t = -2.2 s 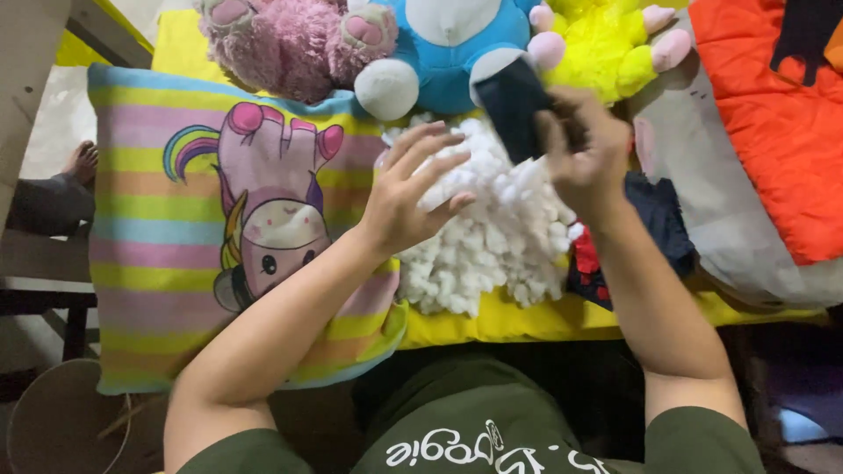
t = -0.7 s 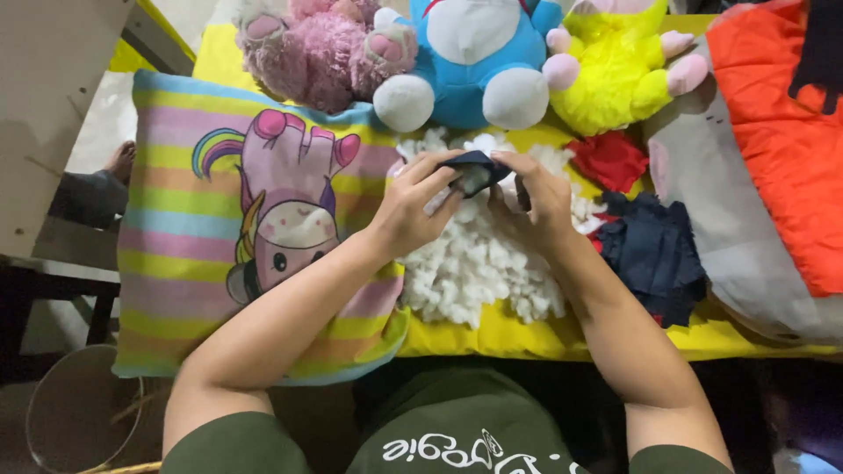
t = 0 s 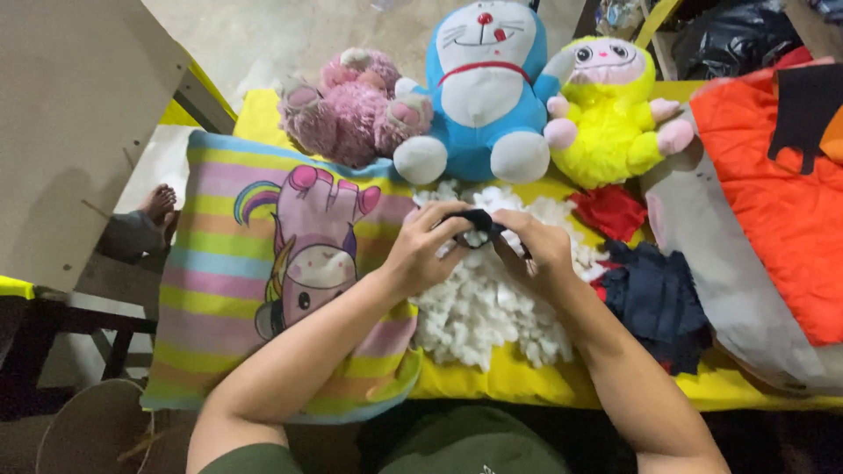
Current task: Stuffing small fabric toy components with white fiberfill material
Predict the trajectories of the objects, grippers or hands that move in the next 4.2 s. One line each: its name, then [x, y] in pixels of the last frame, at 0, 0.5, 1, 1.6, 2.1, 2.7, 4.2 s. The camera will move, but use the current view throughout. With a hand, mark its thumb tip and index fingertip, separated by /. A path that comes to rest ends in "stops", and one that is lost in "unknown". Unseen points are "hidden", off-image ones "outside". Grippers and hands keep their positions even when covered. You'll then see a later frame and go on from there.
small navy fabric piece: [474, 222] [480, 218] [496, 209] [539, 172] [517, 192] [516, 200] [479, 212]
small wad of white fiberfill: [473, 238] [475, 232] [471, 223] [465, 220] [474, 222] hidden hidden
small dark thread snips: [524, 250] [525, 246] [536, 237] [550, 231] [561, 225] [550, 235] [528, 259]
left hand: [471, 235]/[472, 229] [477, 240]/[478, 223] [467, 226]/[464, 222] [456, 218]/[448, 220] [479, 225]/[454, 232] [478, 232]/[476, 227] [475, 234]/[475, 207]
right hand: [491, 228]/[486, 214] [490, 221]/[491, 217] [507, 207]/[511, 201] [552, 191]/[561, 185] [542, 193]/[555, 183] [515, 203]/[539, 200] [503, 228]/[500, 219]

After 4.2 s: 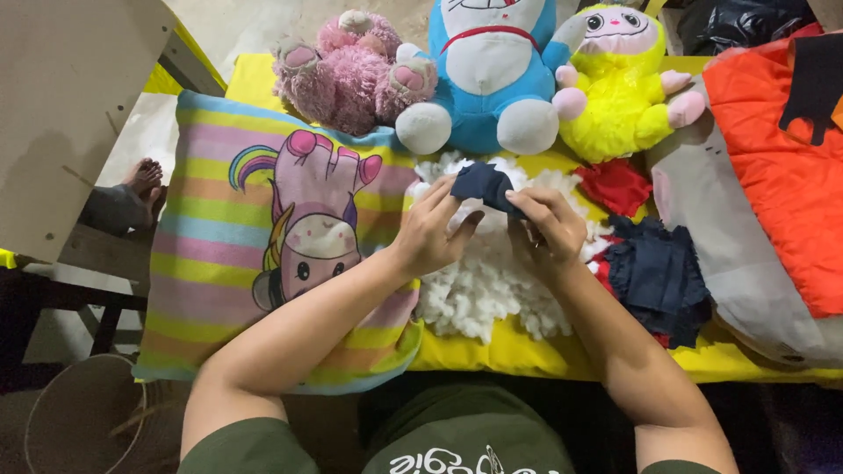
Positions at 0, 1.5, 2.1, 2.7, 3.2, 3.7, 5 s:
small navy fabric piece: [485, 186] [474, 198] [462, 196] [469, 196] [469, 201] [463, 206] [467, 186]
small dark thread snips: [535, 234] [519, 228] [517, 232] [519, 219] [524, 226] [521, 228] [537, 223]
left hand: [480, 209]/[481, 180] [476, 208]/[474, 205] [486, 209]/[467, 202] [477, 211]/[469, 185] [488, 224]/[482, 195] [485, 231]/[481, 202] [477, 198]/[472, 202]
right hand: [509, 202]/[507, 193] [498, 208]/[499, 184] [485, 211]/[486, 199] [496, 203]/[492, 191] [499, 207]/[500, 196] [493, 210]/[498, 202] [502, 196]/[509, 176]

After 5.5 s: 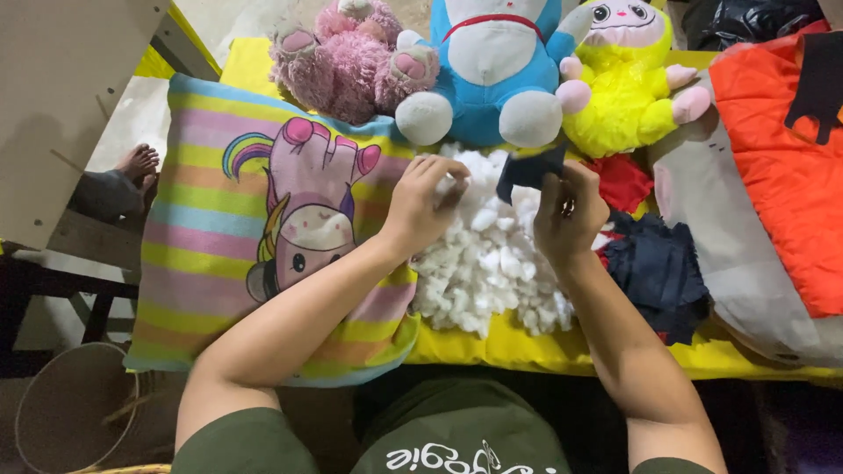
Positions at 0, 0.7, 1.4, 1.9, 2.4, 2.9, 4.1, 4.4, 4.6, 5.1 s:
small navy fabric piece: [529, 172] [526, 167] [481, 183] [480, 183] [483, 190] [511, 186] [476, 183] [487, 192] [489, 194] [499, 209]
left hand: [466, 180]/[469, 176] [483, 204]/[484, 153] [463, 183]/[457, 179] [458, 172]/[459, 173] [468, 181]/[469, 177] [498, 213]/[508, 177] [462, 189]/[466, 161] [466, 207]/[475, 172] [460, 177]/[471, 174] [479, 186]/[480, 179]
right hand: [554, 169]/[555, 162] [560, 172]/[555, 168] [505, 204]/[508, 202] [499, 195]/[502, 203] [493, 203]/[498, 215] [501, 204]/[501, 217] [543, 177]/[514, 169] [520, 184]/[522, 187] [515, 187]/[519, 180] [529, 196]/[527, 205]

